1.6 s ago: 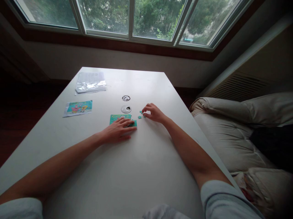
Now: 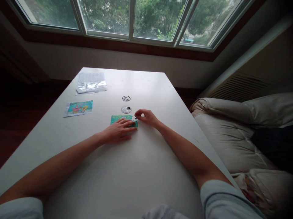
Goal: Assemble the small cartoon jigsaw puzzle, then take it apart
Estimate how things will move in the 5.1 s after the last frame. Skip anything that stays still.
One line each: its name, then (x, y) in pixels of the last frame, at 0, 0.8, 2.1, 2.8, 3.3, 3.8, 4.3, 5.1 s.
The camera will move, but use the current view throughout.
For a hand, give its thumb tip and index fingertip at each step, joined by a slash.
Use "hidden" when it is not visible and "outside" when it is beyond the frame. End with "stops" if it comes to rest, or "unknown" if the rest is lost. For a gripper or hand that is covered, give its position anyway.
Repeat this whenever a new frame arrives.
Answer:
left hand: (131, 137)/(138, 130) (131, 137)/(138, 130) (131, 136)/(136, 129) (131, 137)/(137, 129) (131, 137)/(136, 129) (130, 135)/(135, 128) (129, 135)/(135, 128) (127, 131)/(131, 125)
right hand: (137, 117)/(135, 116) (136, 118)/(135, 118) (139, 116)/(139, 115) (137, 118)/(136, 117) (136, 118)/(136, 118) (143, 113)/(141, 113) (143, 120)/(145, 118) (141, 118)/(140, 116)

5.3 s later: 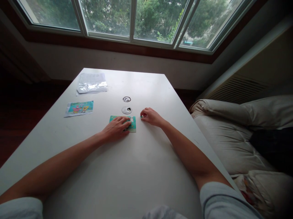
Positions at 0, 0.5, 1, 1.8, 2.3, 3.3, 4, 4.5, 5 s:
small turquoise cartoon jigsaw puzzle: (123, 123) (127, 124) (127, 125) (127, 125) (127, 125) (129, 123) stops
small turquoise puzzle piece: (142, 116) (137, 118) (135, 119) (136, 118) hidden hidden hidden hidden hidden
small turquoise puzzle piece: hidden hidden hidden hidden hidden (143, 111) (142, 112) (140, 115) (139, 118)
left hand: (129, 131)/(132, 125) (132, 135)/(136, 126) (132, 135)/(136, 126) (133, 135)/(137, 126) (132, 134)/(137, 126) (128, 130)/(133, 122) (129, 125)/(133, 121) (133, 128)/(136, 119) (132, 129)/(136, 120)
right hand: (143, 119)/(141, 117) (137, 116)/(137, 116) (136, 118)/(136, 118) (135, 116)/(136, 116) (137, 116)/(137, 117) (145, 112)/(143, 110) (142, 113)/(142, 111) (141, 115)/(140, 114) (140, 118)/(140, 117)

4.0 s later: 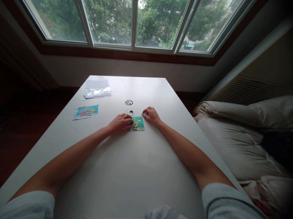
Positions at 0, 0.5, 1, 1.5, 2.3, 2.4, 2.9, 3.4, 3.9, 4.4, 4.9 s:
small turquoise puzzle piece: (143, 114) (141, 117) (140, 119) (140, 119) (141, 120) (141, 120) (141, 120) (141, 120) (142, 120) hidden hidden
left hand: (131, 126)/(134, 123) (135, 128)/(138, 121) (134, 129)/(138, 121) (134, 129)/(138, 121) (136, 128)/(138, 121) (136, 128)/(139, 121) (136, 127)/(140, 120) (137, 126)/(140, 120) (137, 126)/(140, 121) (133, 124)/(137, 120) (130, 123)/(132, 118)
right hand: (143, 115)/(143, 114) (142, 117)/(141, 115) (141, 119)/(141, 119) (141, 120)/(141, 120) (142, 120)/(140, 120) (142, 120)/(140, 120) (143, 120)/(141, 120) (144, 119)/(141, 121) (145, 119)/(141, 121) (140, 120)/(139, 120) (136, 129)/(135, 119)

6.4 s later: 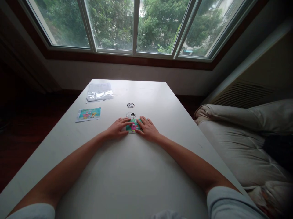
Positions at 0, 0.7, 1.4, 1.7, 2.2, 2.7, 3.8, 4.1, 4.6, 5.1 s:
small turquoise cartoon jigsaw puzzle: (136, 126) (138, 126) (138, 126) (139, 126) (139, 126) (140, 126) (146, 114) stops

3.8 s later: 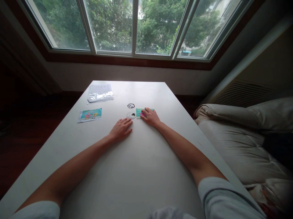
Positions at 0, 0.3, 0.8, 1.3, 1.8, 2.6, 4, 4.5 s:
left hand: (131, 129)/(133, 122) (132, 130)/(133, 122) (131, 134)/(132, 123) (131, 136)/(132, 122) (131, 136)/(133, 122) (135, 134)/(135, 121) unknown
right hand: (141, 116)/(142, 111) (139, 118)/(140, 113) (135, 135)/(133, 124) (135, 139)/(133, 125) unknown

